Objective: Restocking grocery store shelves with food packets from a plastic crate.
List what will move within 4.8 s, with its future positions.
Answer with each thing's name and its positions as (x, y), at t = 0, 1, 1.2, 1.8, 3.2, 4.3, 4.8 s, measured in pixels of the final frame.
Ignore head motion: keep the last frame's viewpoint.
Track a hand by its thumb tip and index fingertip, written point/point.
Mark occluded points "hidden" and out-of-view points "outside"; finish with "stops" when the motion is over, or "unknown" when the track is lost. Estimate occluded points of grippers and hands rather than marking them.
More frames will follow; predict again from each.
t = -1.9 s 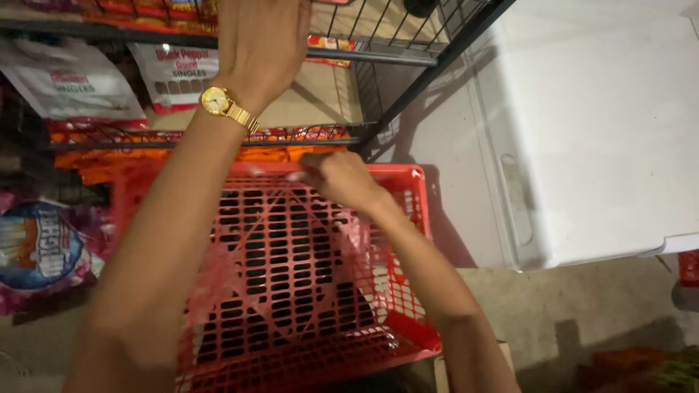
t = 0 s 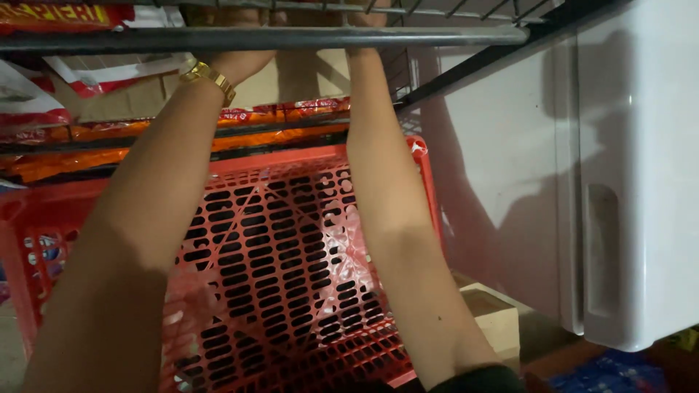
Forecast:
small red Crispy Fry packet: hidden (304, 44) (317, 42) outside outside outside outside
left hand: (283, 21)/(268, 31) (280, 41)/(272, 30) (276, 43)/(269, 29) outside outside outside outside

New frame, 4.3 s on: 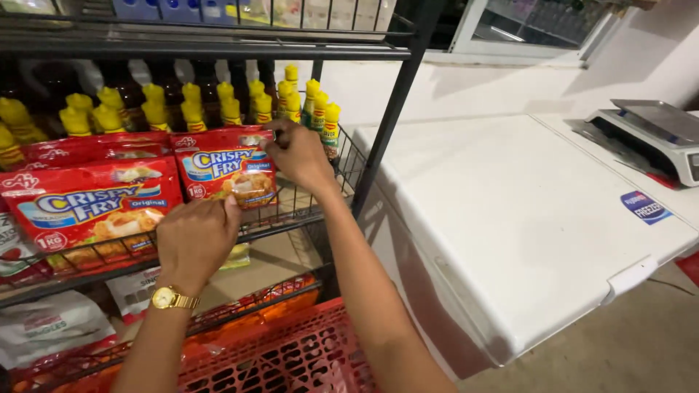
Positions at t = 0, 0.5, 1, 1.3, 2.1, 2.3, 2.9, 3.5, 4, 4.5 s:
small red Crispy Fry packet: (227, 169) (228, 167) (225, 170) (225, 169) (225, 169) (227, 169) (240, 214) stops
left hand: (235, 200)/(219, 220) (235, 197)/(216, 224) (241, 197)/(228, 225) (238, 198)/(228, 221) (237, 198)/(228, 216) (238, 198)/(231, 218) (238, 200)/(230, 199) (265, 281)/(269, 273) (272, 242)/(269, 242) (265, 276)/(261, 277)
right hand: (265, 141)/(271, 130) (264, 143)/(269, 127) (264, 144)/(267, 128) (263, 144)/(268, 131) (268, 146)/(267, 130) (267, 148)/(271, 138) (278, 267)/(270, 271) (280, 233)/(283, 231) (278, 228)/(283, 227) (324, 271)/(329, 272)

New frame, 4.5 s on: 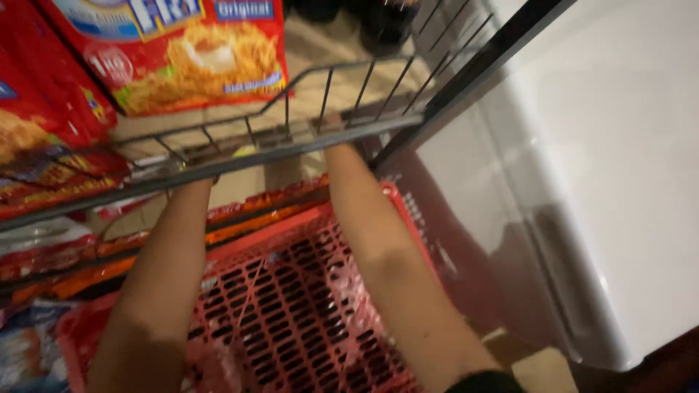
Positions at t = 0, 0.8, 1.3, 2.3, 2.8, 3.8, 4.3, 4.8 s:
small red Crispy Fry packet: hidden hidden hidden (268, 152) (267, 192) (286, 218) outside (132, 13)
left hand: (260, 151)/(255, 150) (228, 213)/(221, 211) (270, 158)/(260, 162) (266, 169)/(253, 139) (240, 199)/(247, 185) (210, 259)/(204, 230) outside (30, 93)/outside
right hand: (339, 158)/(345, 157) (350, 172)/(357, 175) (315, 123)/(327, 130) (284, 148)/(290, 140) (298, 185)/(303, 159) (328, 201)/(320, 190) outside outside

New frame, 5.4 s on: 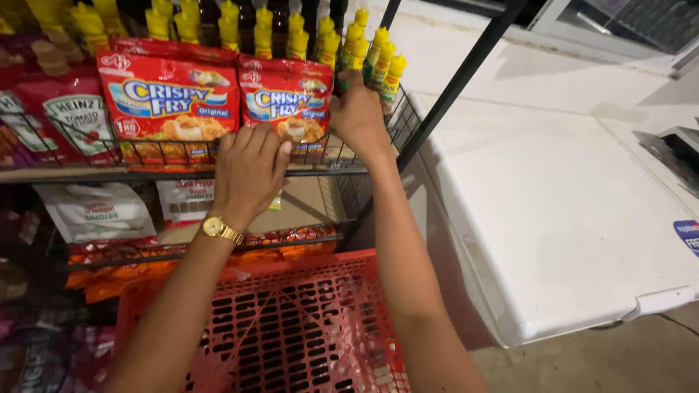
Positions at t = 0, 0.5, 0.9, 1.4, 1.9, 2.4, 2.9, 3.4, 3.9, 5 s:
small red Crispy Fry packet: (284, 109) (286, 109) (282, 110) (292, 108) (317, 64) stops
left hand: (289, 147)/(277, 145) (289, 144)/(276, 152) (287, 139)/(275, 153) (292, 144)/(278, 148) (293, 152)/(278, 155) (317, 225)/(319, 224) (301, 203)/(298, 205) (300, 210)/(294, 210) (286, 212)/(283, 209) (308, 203)/(309, 194)
right hand: (331, 100)/(343, 77) (313, 97)/(316, 142) (305, 104)/(315, 145) (311, 109)/(331, 130) (326, 240)/(316, 240) (314, 190)/(315, 186) (327, 204)/(328, 207) (326, 211)/(330, 214) (323, 200)/(329, 199) (338, 199)/(333, 195)

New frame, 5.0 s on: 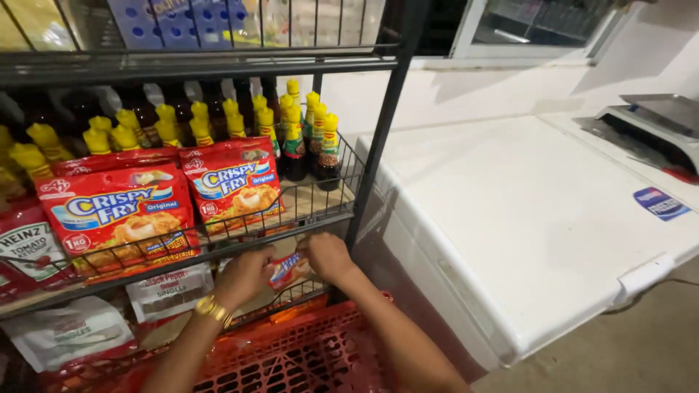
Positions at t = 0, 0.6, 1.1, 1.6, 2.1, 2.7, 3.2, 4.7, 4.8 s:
small red Crispy Fry packet: (286, 269) (233, 163) (222, 192) (226, 194) (225, 197) (227, 209) stops
left hand: (273, 270)/(273, 261) (195, 151)/(188, 143) (185, 177)/(177, 172) (172, 180)/(172, 178) (170, 179)/(163, 179) (259, 301)/(251, 304) (241, 273)/(233, 256) (239, 270)/(236, 261) (239, 269)/(237, 264)
right hand: (305, 257)/(299, 254) (282, 141)/(265, 126) (244, 173)/(245, 164) (251, 164)/(257, 161) (254, 168)/(259, 159) (287, 300)/(281, 300) (252, 268)/(258, 254) (281, 233)/(282, 226) (284, 232)/(284, 228)

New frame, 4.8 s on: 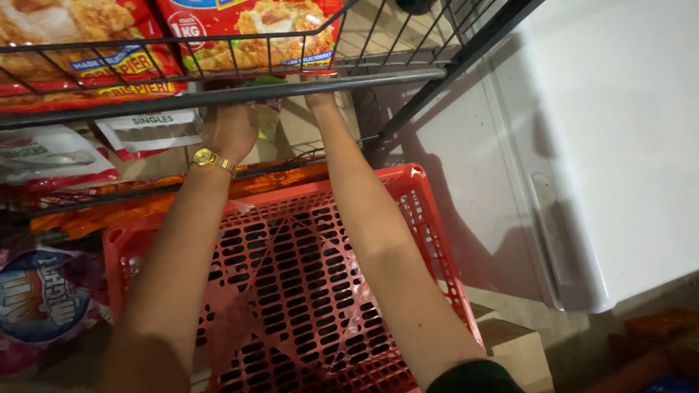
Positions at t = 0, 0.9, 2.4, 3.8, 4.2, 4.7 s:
small red Crispy Fry packet: hidden (279, 102) outside outside outside outside
left hand: (251, 113)/(247, 105) (252, 103)/(245, 104) outside (115, 20)/outside (214, 148)/(181, 60) (204, 144)/(191, 59)
right hand: (308, 65)/(308, 58) (320, 77)/(319, 76) outside outside outside outside

